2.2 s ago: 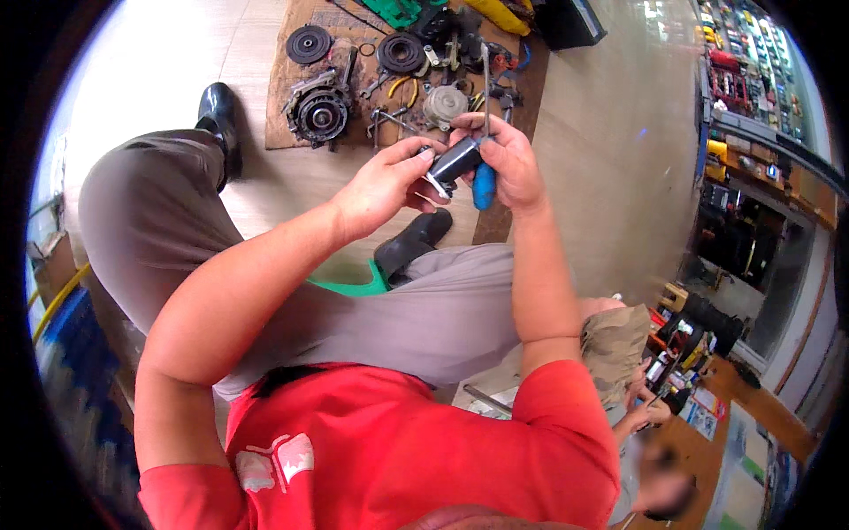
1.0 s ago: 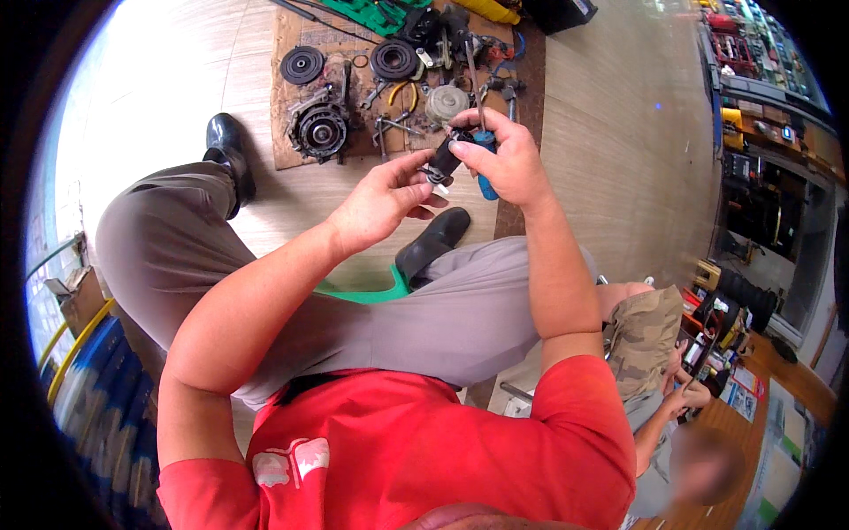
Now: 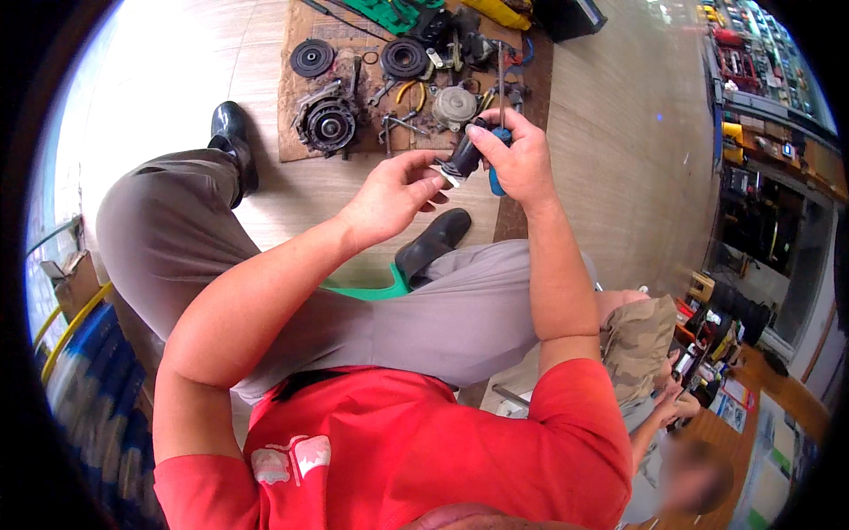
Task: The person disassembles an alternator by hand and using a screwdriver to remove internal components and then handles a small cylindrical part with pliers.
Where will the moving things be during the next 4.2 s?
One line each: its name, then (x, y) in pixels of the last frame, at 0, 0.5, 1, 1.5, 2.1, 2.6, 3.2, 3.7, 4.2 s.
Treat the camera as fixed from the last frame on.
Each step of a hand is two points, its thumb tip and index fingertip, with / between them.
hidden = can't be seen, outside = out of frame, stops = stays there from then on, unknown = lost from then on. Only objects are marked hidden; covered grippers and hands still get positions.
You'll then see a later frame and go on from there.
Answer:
small black cylindrical motor with white end cap: (464, 155) (465, 155) (459, 162) (456, 156) (464, 151) (463, 154) (459, 146) (459, 136) (458, 136)
blue-handled screwdriver: (501, 130) (494, 137) (472, 148) (480, 141) (500, 131) (502, 130) (507, 132) stops
left hand: (440, 180)/(447, 160) (445, 178)/(446, 165) (438, 156)/(439, 163) (431, 144)/(436, 154) (429, 145)/(437, 151) (436, 155)/(435, 148) (421, 139)/(437, 136) (424, 141)/(430, 121) (429, 149)/(429, 124)
right hand: (471, 131)/(478, 124) (473, 123)/(472, 130) (460, 123)/(446, 130) (470, 116)/(459, 126) (475, 118)/(475, 118) (474, 122)/(474, 121) (490, 121)/(474, 116) (494, 122)/(478, 114) (489, 127)/(481, 117)

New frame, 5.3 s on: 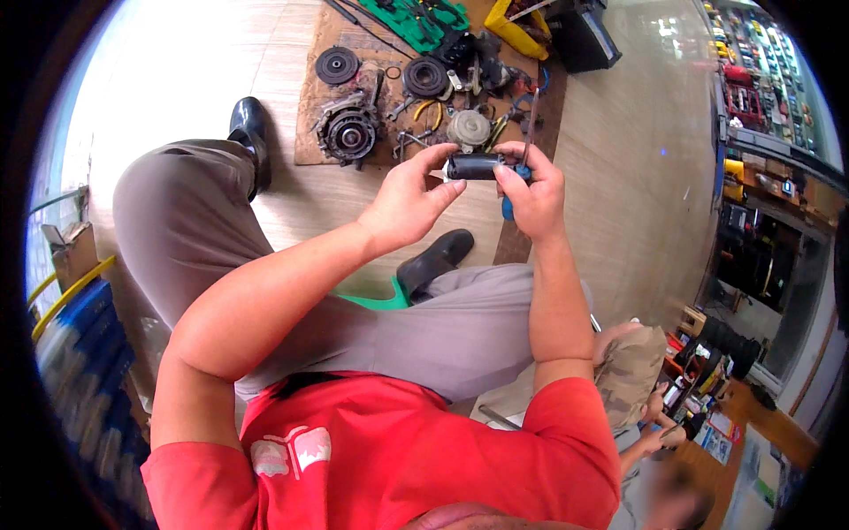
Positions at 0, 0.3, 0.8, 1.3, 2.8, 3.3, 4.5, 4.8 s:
small black cylindrical motor with white end cap: (475, 167) (482, 163) (475, 157) (467, 157) (457, 182) (453, 176) stops
blue-handled screwdriver: (524, 162) (525, 160) (514, 154) (514, 157) (503, 177) (504, 175) stops
left hand: (460, 186)/(451, 148) (470, 193)/(458, 150) (470, 196)/(446, 144) (457, 192)/(446, 144) (454, 198)/(457, 164) (463, 197)/(462, 170) (463, 189)/(449, 163) (466, 189)/(448, 166)
right hand: (496, 168)/(498, 154) (509, 158)/(500, 143) (506, 146)/(490, 135) (495, 156)/(489, 136) (469, 202)/(469, 167) (469, 197)/(471, 165) (476, 188)/(477, 161) (477, 183)/(478, 159)

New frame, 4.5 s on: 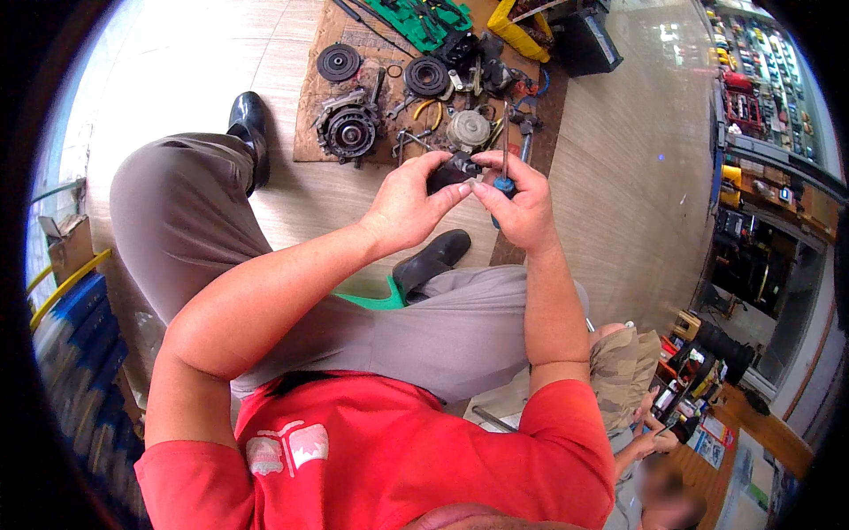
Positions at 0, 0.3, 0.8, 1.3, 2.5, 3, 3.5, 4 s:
small black cylindrical motor with white end cap: (452, 171) (453, 170) (451, 160) (451, 161) (432, 149) (434, 127) (418, 136) (415, 98)
blue-handled screwdriver: (504, 174) (505, 171) (506, 169) (503, 167) (446, 202) (449, 192) (444, 180) (442, 132)
ball-peen hammer: (527, 147) (527, 147) (527, 147) (527, 147) (527, 147) (536, 170) (505, 190) (536, 164)
left hand: (464, 190)/(450, 163) (466, 189)/(449, 166) (465, 175)/(457, 170) (455, 159)/(453, 153) (444, 146)/(441, 139) (440, 116)/(441, 110) (443, 138)/(440, 149) (416, 75)/(420, 98)
right hand: (477, 189)/(478, 162) (478, 183)/(479, 160) (480, 173)/(481, 157) (481, 172)/(489, 141) (440, 203)/(438, 176) (533, 158)/(538, 160) (501, 173)/(507, 177) (523, 153)/(522, 157)

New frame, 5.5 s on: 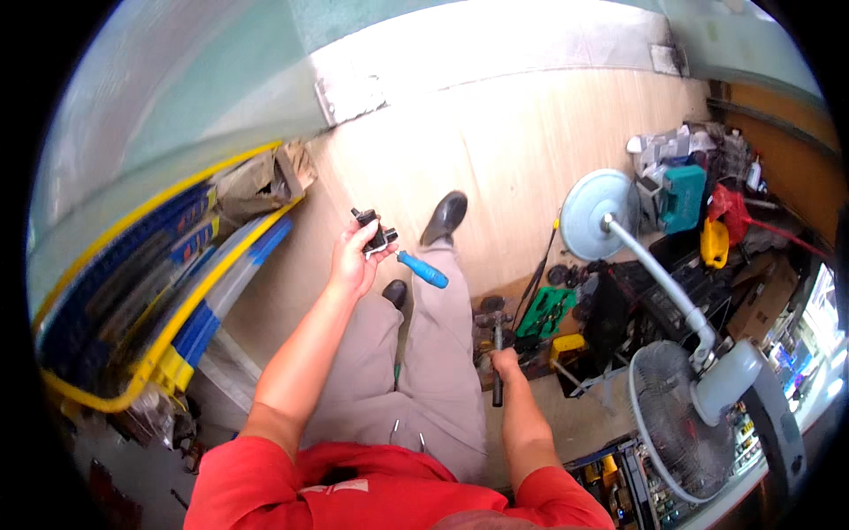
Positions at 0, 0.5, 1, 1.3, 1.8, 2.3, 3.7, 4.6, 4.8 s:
small black cylindrical motor with white end cap: (373, 232) (414, 11) outside outside outside outside outside outside outside
blue-handled screwdriver: (405, 258) (447, 23) outside outside outside outside outside outside outside
ball-peen hammer: (497, 351) (561, 217) (580, 81) (591, 21) outside outside outside stops
left hand: (373, 221)/(378, 217) outside/(417, 3) outside outside outside outside outside outside outside
right hand: (489, 351)/(494, 357) (545, 226)/(552, 237) (564, 100)/(573, 113) (579, 45)/(592, 56) outside outside outside outside outside

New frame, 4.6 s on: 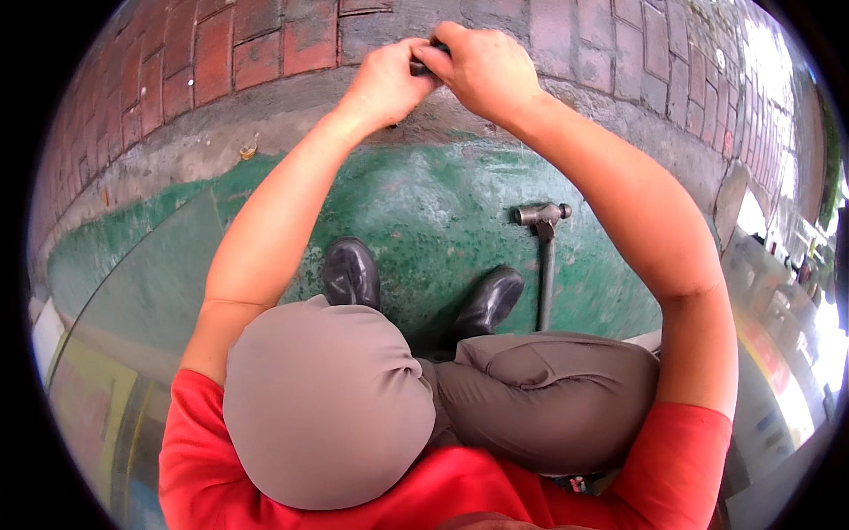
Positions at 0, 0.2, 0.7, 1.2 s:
blue-handled screwdriver: (418, 64) (422, 52) (395, 61) (399, 60)
left hand: (436, 77)/(434, 53) (424, 73)/(415, 56) (407, 71)/(407, 55) (411, 72)/(410, 57)
right hand: (423, 55)/(447, 52) (444, 62)/(467, 43) (560, 257)/(576, 249) (540, 255)/(558, 248)

